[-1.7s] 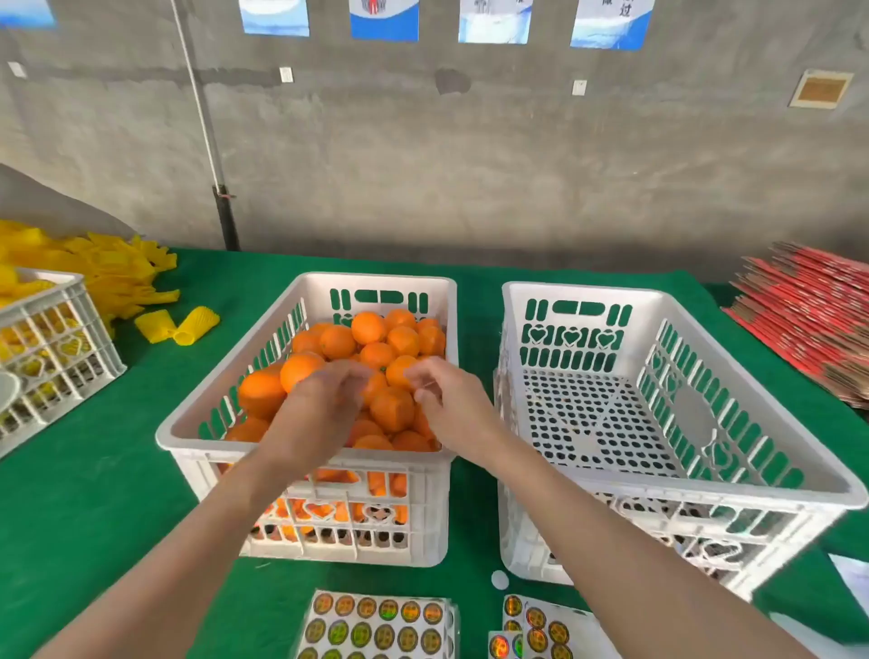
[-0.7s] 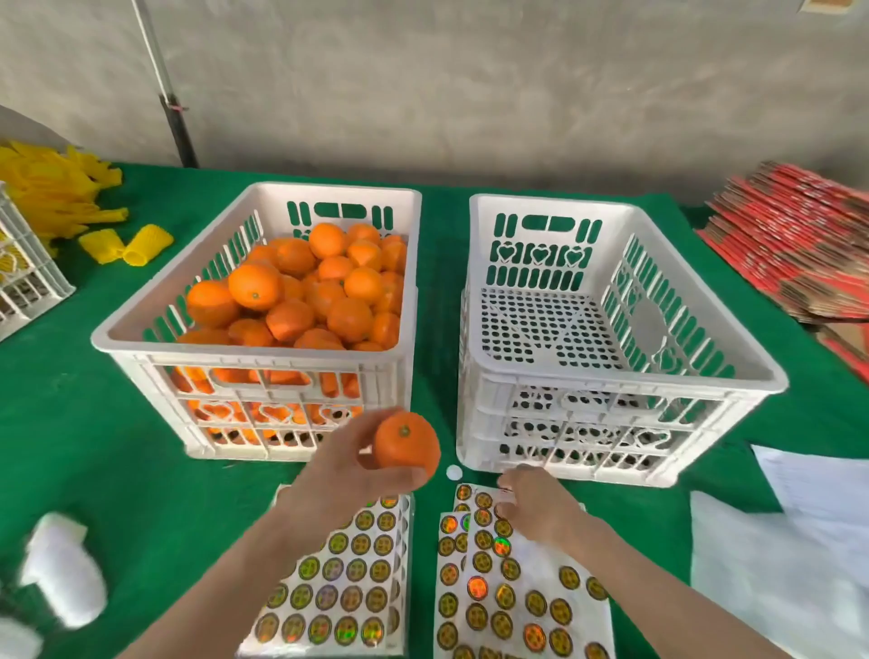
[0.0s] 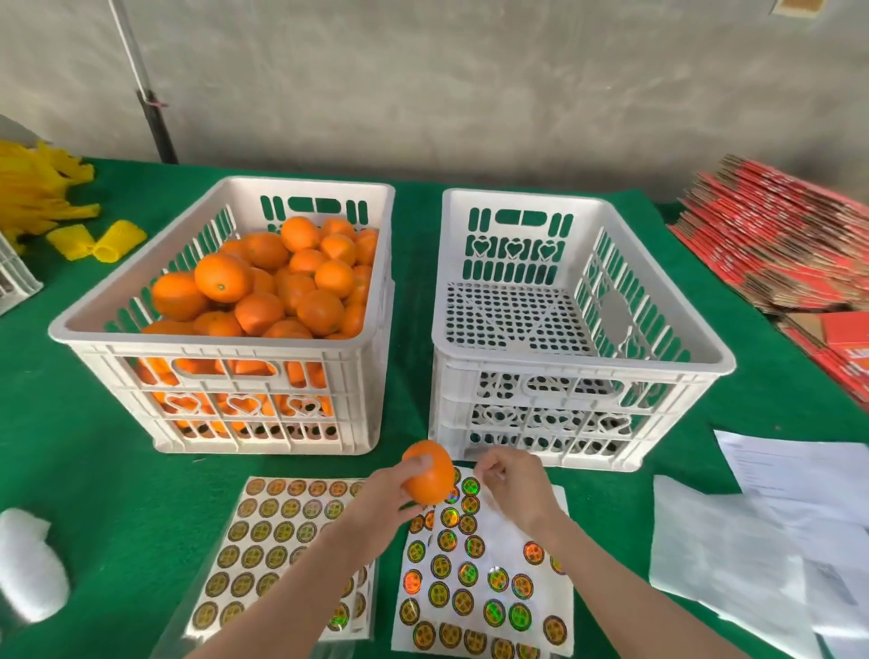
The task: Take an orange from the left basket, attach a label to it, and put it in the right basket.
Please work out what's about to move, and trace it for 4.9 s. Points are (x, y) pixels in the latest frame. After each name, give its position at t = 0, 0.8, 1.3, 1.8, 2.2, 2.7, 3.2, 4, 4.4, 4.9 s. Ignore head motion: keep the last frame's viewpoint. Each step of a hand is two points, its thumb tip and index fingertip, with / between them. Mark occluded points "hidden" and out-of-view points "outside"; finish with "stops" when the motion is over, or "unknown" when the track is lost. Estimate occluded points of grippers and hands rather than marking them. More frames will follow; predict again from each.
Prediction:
orange: (428, 472) (407, 460) (400, 447) (406, 445) (404, 444) (405, 464) (408, 391) (474, 243) (502, 398) (494, 416)
sticker sheet: (492, 560) (456, 541) (445, 527) (432, 533) (467, 526) (455, 546) (455, 546) (455, 546) (454, 539) (454, 532)
round holographic sticker: hidden hidden hidden hidden hidden (471, 444) (429, 408) (481, 245) hidden hidden
left hand: (436, 462)/(418, 460) (408, 457)/(420, 448) (405, 439)/(423, 433) (410, 438)/(425, 434) (409, 440)/(424, 430) (415, 462)/(414, 449) (417, 380)/(434, 377) (332, 276)/(335, 278) (302, 307)/(318, 297) (321, 318)/(331, 280)
right hand: (487, 473)/(474, 478) (456, 464)/(470, 479) (447, 463)/(441, 449) (455, 466)/(452, 466) (462, 457)/(467, 467) (474, 447)/(477, 453) (431, 401)/(435, 406) (464, 266)/(475, 241) (496, 403)/(489, 393) (470, 277)/(473, 265)

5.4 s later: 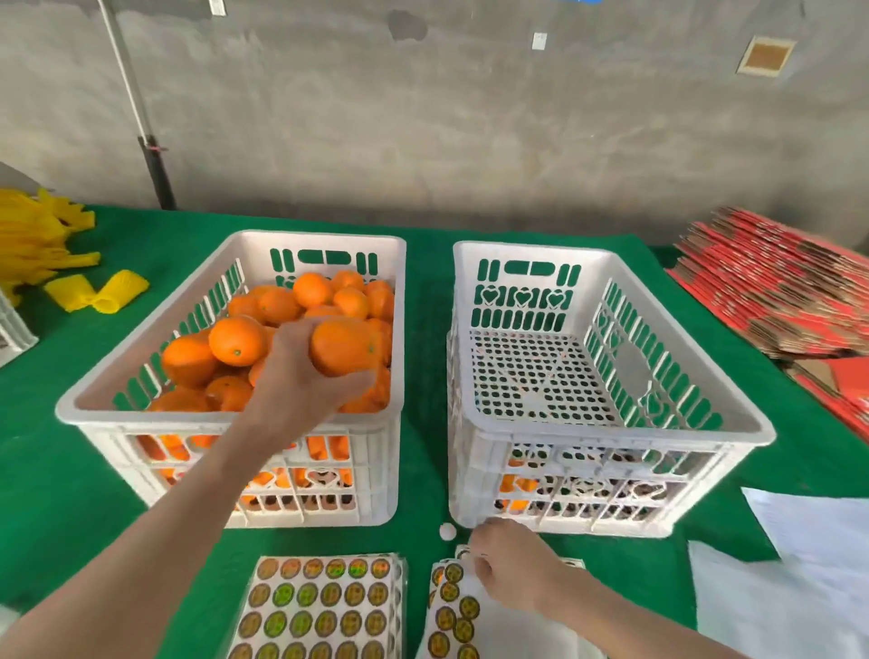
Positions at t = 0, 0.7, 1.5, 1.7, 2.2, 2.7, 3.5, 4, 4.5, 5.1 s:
orange: (345, 348) (419, 546) (450, 558) (440, 547) (437, 505) (440, 482) (507, 335) (531, 395) (553, 447) (553, 447)
orange: (357, 350) (357, 350) (357, 350) (357, 350) (357, 350) (357, 350) (357, 350) (354, 324) (352, 295) (421, 528)
sticker sheet: (496, 622) outside outside outside (473, 608) (473, 608) (473, 608) (473, 608) (475, 627) (486, 646)
round holographic sticker: hidden hidden hidden (477, 542) (496, 496) (454, 495) (512, 329) hidden hidden hidden
left hand: (378, 372)/(349, 321) (427, 531)/(408, 522) (462, 556)/(458, 527) (447, 542)/(449, 520) (449, 501)/(441, 481) (439, 460)/(457, 454) (307, 317)/(318, 303) unknown
right hand: (472, 549)/(480, 554) (486, 556)/(478, 567) (484, 532)/(473, 541) (480, 529)/(479, 540) (498, 490)/(504, 495) (452, 485)/(456, 488) (503, 351)/(505, 339) unknown

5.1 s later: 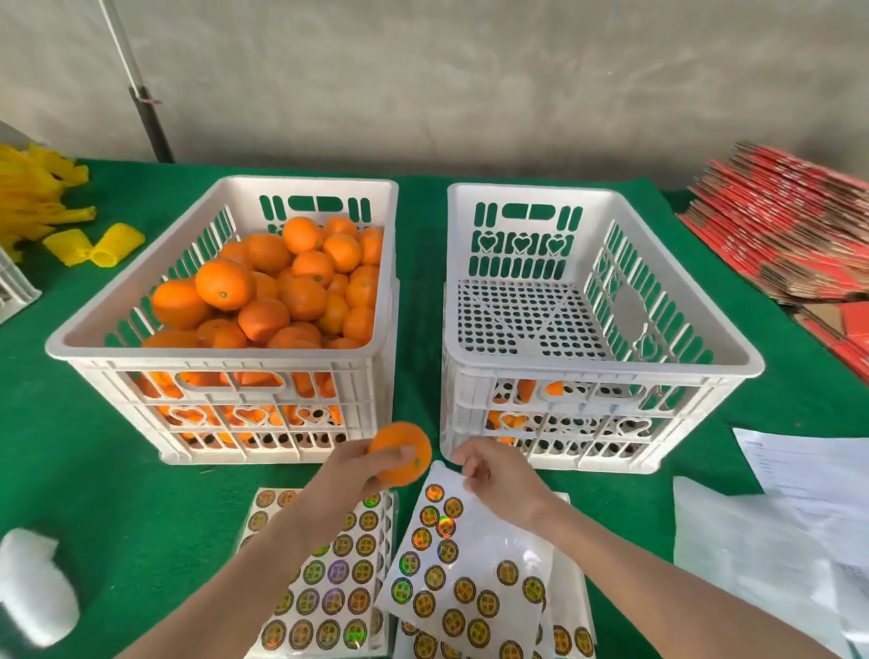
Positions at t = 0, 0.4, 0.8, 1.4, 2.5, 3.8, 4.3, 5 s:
orange: (399, 454) (422, 451) (420, 438) (422, 460) (421, 349) (421, 331) (517, 331) (473, 355)
sticker sheet: (468, 564) (473, 537) (462, 539) (467, 559) (470, 534) stops
round holographic sticker: hidden hidden (459, 477) hidden (433, 278) (428, 337) hidden hidden
left hand: (418, 458)/(415, 451) (437, 454)/(443, 439) (428, 431)/(450, 433) (435, 460)/(448, 453) (402, 320)/(460, 330) (409, 289)/(439, 311) (304, 300)/(313, 291) (311, 295)/(310, 307)
right hand: (473, 478)/(457, 458) (467, 466)/(466, 452) (464, 486)/(450, 469) (477, 479)/(476, 487) (411, 375)/(433, 278) (403, 349)/(419, 277) (524, 346)/(513, 328) (468, 248)/(456, 237)

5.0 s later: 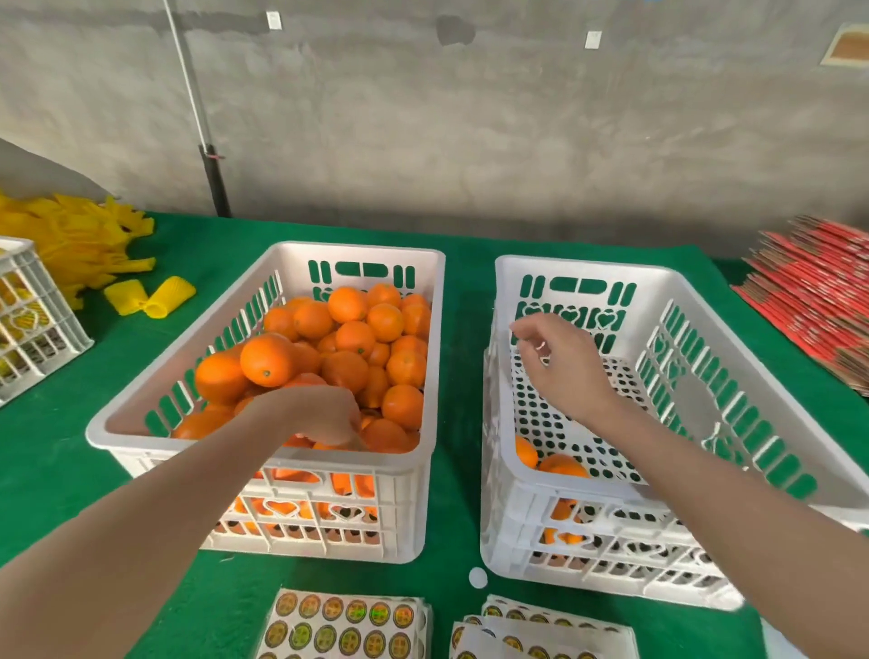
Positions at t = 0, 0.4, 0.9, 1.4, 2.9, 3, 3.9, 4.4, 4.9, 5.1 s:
orange: (334, 438) (387, 491) (450, 554) (481, 587) (482, 518) (483, 519) (631, 485) (640, 540) stops
orange: (269, 359) (269, 359) (269, 359) (269, 359) (269, 359) (269, 359) (269, 359) (257, 345) (288, 318) (384, 422)
sticker sheet: (496, 645) outside outside outside outside outside outside outside outside outside
round holographic sticker: hidden hidden hidden (520, 638) (500, 537) (500, 537) hidden hidden hidden hidden
right hand: (526, 340)/(513, 327) (510, 626)/(526, 629) (528, 644)/(538, 643) (520, 629)/(517, 603) (498, 526)/(502, 541) (499, 526)/(502, 539) (627, 482)/(605, 466) (541, 364)/(534, 343) (467, 535)/(463, 534) (532, 602)/(542, 579)

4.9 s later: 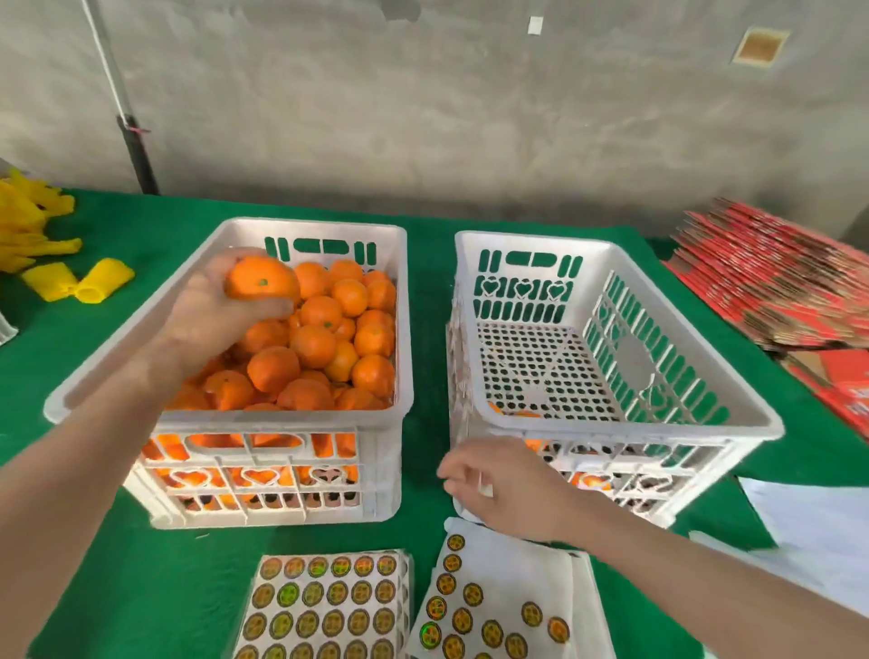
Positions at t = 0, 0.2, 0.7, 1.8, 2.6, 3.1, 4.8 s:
orange: (262, 284) (377, 370) (441, 543) (455, 570) (451, 484) (446, 452) (543, 374)
orange: (312, 345) (312, 345) (312, 345) (312, 345) (312, 345) (312, 345) (318, 288)
sticker sheet: (496, 598) (501, 618) (548, 638) (513, 623) (510, 625) (510, 625) (490, 589)
round holographic sticker: hidden hidden hidden (499, 563) (465, 491) (469, 470) hidden
left hand: (296, 305)/(275, 255) (407, 408)/(387, 332) (471, 550)/(444, 521) (481, 577)/(453, 538) (455, 457)/(471, 450) (461, 432)/(452, 413) (345, 308)/(306, 263)
right hand: (447, 476)/(443, 478) (502, 539)/(509, 520) (504, 541)/(519, 547) (512, 555)/(509, 563) (469, 476)/(472, 484) (434, 504)/(446, 408) (527, 525)/(528, 526)

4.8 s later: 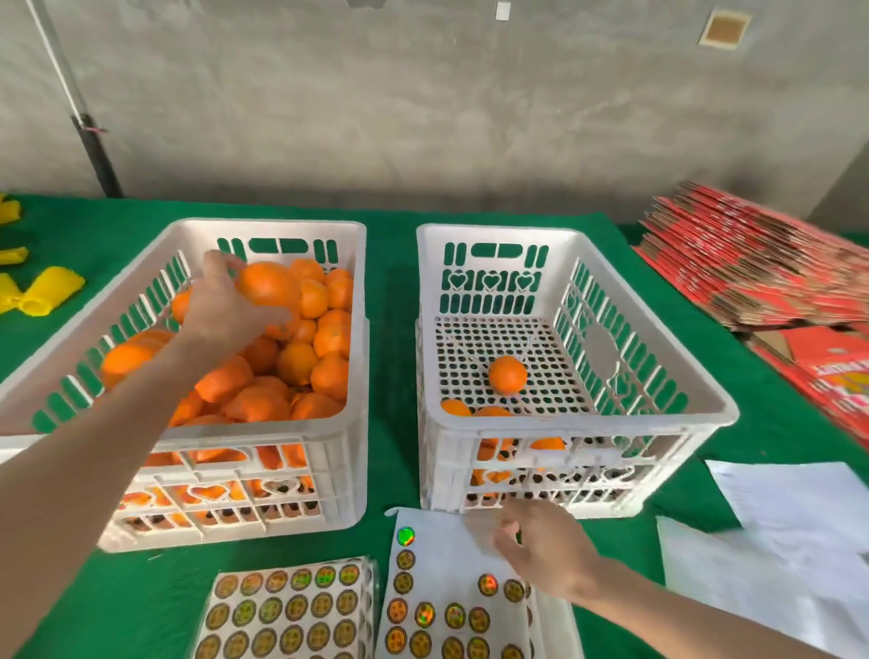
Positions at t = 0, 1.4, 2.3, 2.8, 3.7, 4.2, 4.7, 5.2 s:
orange: (267, 291) (467, 541) (422, 490) (410, 486) (529, 392) (536, 406) stops
orange: (223, 378) (223, 378) (223, 378) (223, 378) (223, 378) (225, 370) (228, 362) (376, 485)
sticker sheet: (455, 591) (430, 590) (445, 578) (445, 578) (445, 578) (445, 578) (448, 583) (462, 582)
round holographic sticker: hidden hidden (451, 494) (431, 484) hidden hidden hidden hidden
left hand: (290, 311)/(246, 265) (479, 564)/(453, 545) (429, 502)/(438, 440) (425, 508)/(430, 434) (341, 370)/(345, 367) unknown
right hand: (489, 524)/(492, 524) (502, 580)/(505, 580) (458, 498)/(443, 497) (427, 482)/(435, 484) (542, 400)/(515, 383) (481, 331)/(478, 315) (412, 548)/(401, 504) (453, 501)/(431, 497)

